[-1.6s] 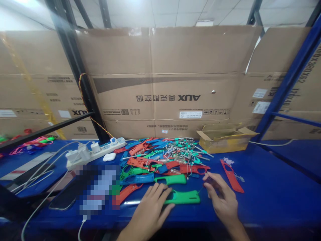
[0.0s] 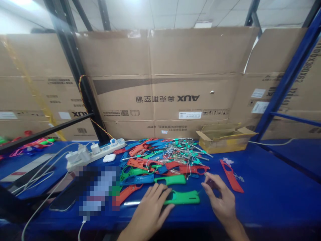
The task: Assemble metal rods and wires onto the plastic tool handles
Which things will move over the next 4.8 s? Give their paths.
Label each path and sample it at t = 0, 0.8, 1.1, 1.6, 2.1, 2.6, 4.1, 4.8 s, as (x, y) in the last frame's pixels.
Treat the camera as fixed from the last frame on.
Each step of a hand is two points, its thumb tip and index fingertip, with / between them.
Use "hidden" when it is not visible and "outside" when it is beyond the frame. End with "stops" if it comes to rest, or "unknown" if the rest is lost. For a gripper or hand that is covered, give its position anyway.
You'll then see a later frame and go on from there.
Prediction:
right hand: (204, 182)/(205, 173) (203, 182)/(209, 173) (207, 182)/(203, 171) (204, 183)/(203, 173) (209, 184)/(204, 174) (206, 184)/(203, 175) (204, 185)/(207, 180) (208, 184)/(206, 174)

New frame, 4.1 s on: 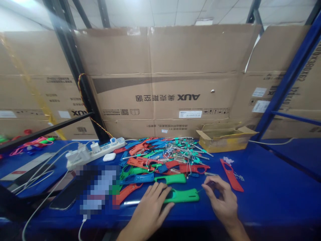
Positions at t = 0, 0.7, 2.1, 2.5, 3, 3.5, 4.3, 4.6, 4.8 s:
right hand: (205, 184)/(207, 179) (208, 183)/(206, 173) (208, 185)/(204, 175) (206, 184)/(206, 174) (211, 183)/(207, 173) (210, 184)/(204, 174) (208, 183)/(205, 175) (210, 185)/(206, 175) (212, 185)/(206, 175)

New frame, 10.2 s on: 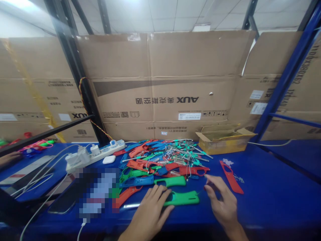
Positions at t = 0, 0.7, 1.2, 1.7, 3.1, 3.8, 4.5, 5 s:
small dark red-handled screwdriver: (208, 183) (208, 183) (209, 184) (208, 184) (209, 183) (209, 184) (207, 183) (228, 193)
right hand: (207, 185)/(205, 176) (207, 185)/(204, 175) (205, 185)/(204, 176) (205, 184)/(204, 175) (206, 184)/(206, 176) (207, 186)/(205, 178) (211, 185)/(205, 174) (218, 185)/(224, 180)

